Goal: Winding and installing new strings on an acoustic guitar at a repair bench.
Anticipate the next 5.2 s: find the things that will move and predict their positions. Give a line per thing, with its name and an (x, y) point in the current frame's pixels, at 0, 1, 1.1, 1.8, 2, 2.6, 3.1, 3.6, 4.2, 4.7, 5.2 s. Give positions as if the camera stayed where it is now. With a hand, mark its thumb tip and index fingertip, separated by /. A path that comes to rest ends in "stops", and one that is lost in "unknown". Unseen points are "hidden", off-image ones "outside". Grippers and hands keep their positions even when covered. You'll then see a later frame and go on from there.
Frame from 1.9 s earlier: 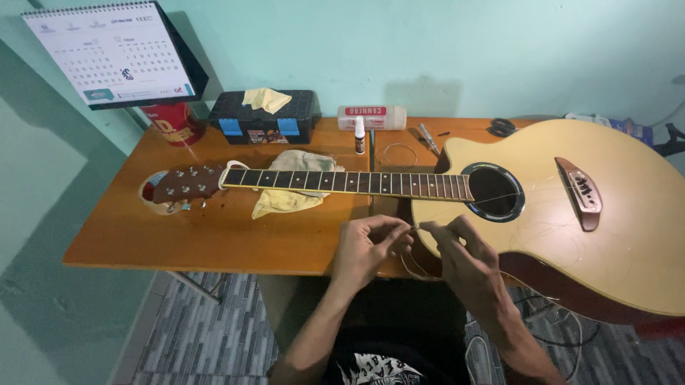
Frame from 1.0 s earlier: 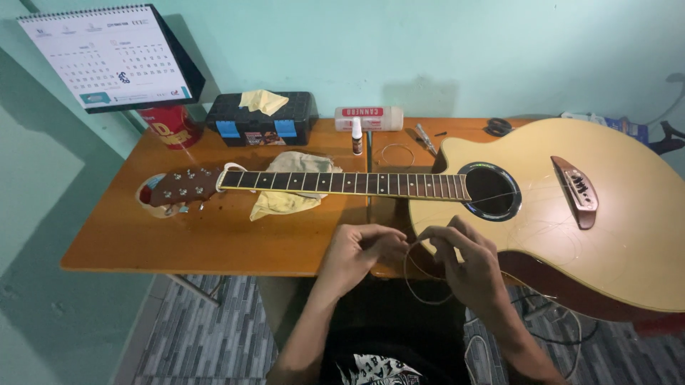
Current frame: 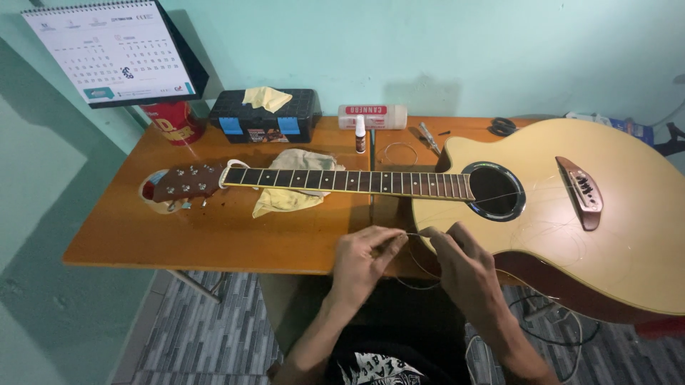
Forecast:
coiled bronze guitar string: (415, 260) (421, 263) (422, 262) (425, 243) (422, 207) (397, 152) (400, 161) stops
left hand: (404, 244)/(406, 236) (407, 244)/(410, 235) (406, 244)/(408, 243) (402, 246)/(425, 238) (409, 196)/(419, 188) (395, 125)/(398, 129) (402, 132)/(404, 136) (494, 167)/(501, 162) (539, 187)/(555, 175) (517, 194)/(529, 189) (539, 191)/(537, 198)
right hand: (437, 243)/(425, 236) (438, 244)/(430, 234) (438, 244)/(430, 235) (434, 233)/(428, 229) (438, 185)/(435, 176) (506, 215)/(503, 203) (532, 248)/(524, 244) (529, 256)/(523, 250) (456, 253)/(474, 227) (432, 134)/(442, 131) (433, 155)/(439, 147)

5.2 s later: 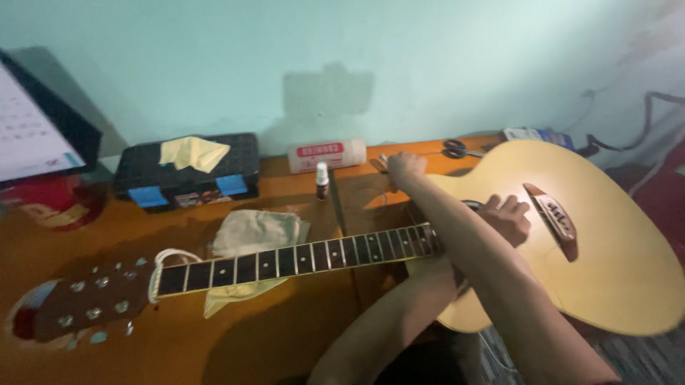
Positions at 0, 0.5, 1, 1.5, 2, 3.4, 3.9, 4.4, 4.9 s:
clear-handled screwdriver: (385, 163) (466, 74) (664, 202) (663, 226) (611, 204) (507, 217) (637, 203) (621, 201) (598, 196)
thin guitar string with orange tag: hidden (488, 235) (486, 227) (476, 221) (464, 229) (459, 230) (456, 227) stops
left hand: (518, 221)/(518, 228) (503, 211)/(496, 216) (487, 231)/(490, 233) (469, 225)/(473, 231) (440, 231)/(442, 241) (416, 235)/(418, 246) (413, 235)/(417, 244) (414, 231)/(416, 243) (411, 229)/(413, 241)
right hand: (393, 181)/(397, 172) (439, 112)/(451, 96) (619, 203)/(643, 197) (625, 212)/(649, 217) (580, 203)/(600, 202) (527, 225)/(529, 214) (605, 199)/(617, 199) (610, 200)/(614, 192) (588, 200)/(591, 206)

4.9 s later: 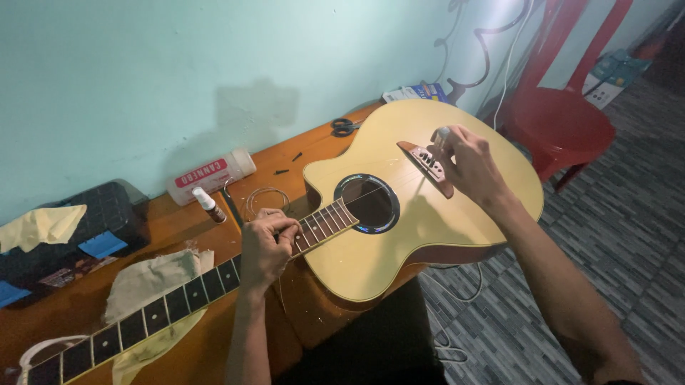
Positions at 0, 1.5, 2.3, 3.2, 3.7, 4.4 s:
clear-handled screwdriver: (439, 140) (411, 154) (435, 153) (428, 145) (415, 160) (362, 95)
left hand: (297, 227)/(301, 237) (298, 230)/(303, 236) (299, 227)/(303, 232) (312, 228)/(314, 230) (313, 228)/(316, 229) (302, 222)/(304, 221)
right hand: (435, 146)/(439, 150) (410, 159)/(411, 152) (444, 157)/(437, 158) (430, 157)/(431, 153) (419, 171)/(419, 159) (352, 112)/(350, 103)

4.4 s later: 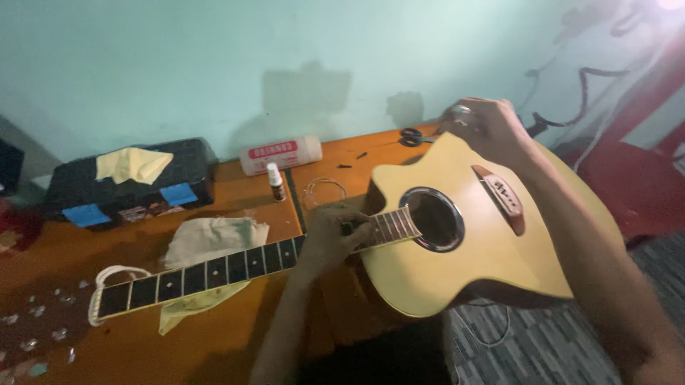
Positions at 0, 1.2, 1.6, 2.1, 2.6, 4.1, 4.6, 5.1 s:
clear-handled screwdriver: (456, 113) (364, 168) stops
thin guitar string with orange tag: (407, 218) (398, 207) (409, 207) (423, 212) (422, 208) (401, 203) (443, 110) (394, 146)
left hand: (370, 225)/(372, 225) (355, 218)/(357, 220) (364, 225)/(366, 224) (389, 233)/(392, 231) (388, 232)/(392, 229) outside outside unknown
right hand: (443, 128)/(443, 119) (386, 139)/(382, 126) (510, 193)/(505, 187) (519, 182)/(516, 188) (520, 182)/(508, 185) (542, 89)/(562, 59) (537, 85)/(534, 88) (439, 145)/(422, 145)

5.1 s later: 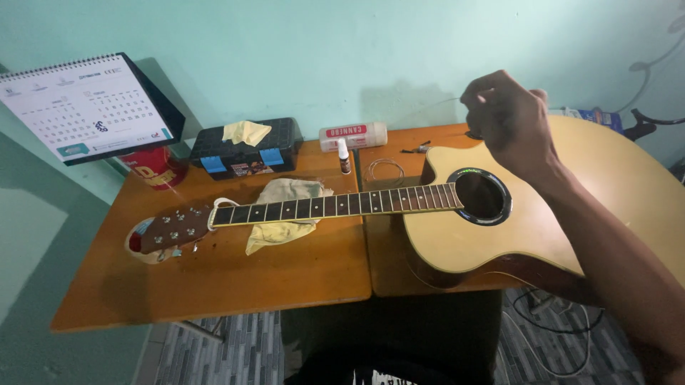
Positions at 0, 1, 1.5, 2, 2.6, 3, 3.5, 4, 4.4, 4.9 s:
thin guitar string with orange tag: (444, 103) (369, 214) (355, 179) (375, 200) (371, 219) (379, 212) (373, 215) (378, 216) (383, 218) (390, 223)
right hand: (485, 103)/(469, 102) (421, 136)/(413, 133) (459, 147)/(450, 140) (399, 181)/(396, 188) (390, 185)/(386, 149) (404, 192)/(396, 145) (423, 194)/(390, 179) (406, 193)/(388, 188) (414, 177)/(394, 175) (398, 186)/(385, 185)

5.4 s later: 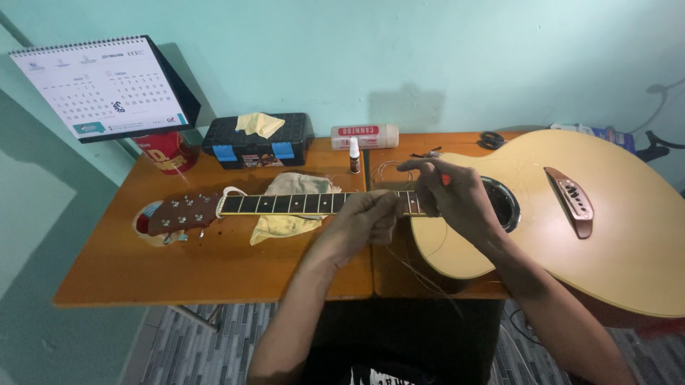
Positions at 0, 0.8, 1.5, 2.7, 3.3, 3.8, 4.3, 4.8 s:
thin guitar string with orange tag: (402, 225) (386, 214) (394, 193) (404, 210) (409, 213) (408, 219) (419, 220) (394, 200)
left hand: (393, 192)/(396, 213) (356, 167)/(371, 182) (338, 169)/(349, 181) (383, 180)/(395, 202) (384, 181)/(389, 202) (390, 183)/(394, 218) (408, 207)/(417, 214) (369, 161)/(387, 164)
right hand: (422, 166)/(403, 163) (409, 229)/(397, 235) (429, 214)/(420, 226) (415, 212)/(446, 181) (439, 178)/(442, 203) (430, 183)/(419, 192) (417, 189)/(417, 195) (397, 216)/(382, 208)

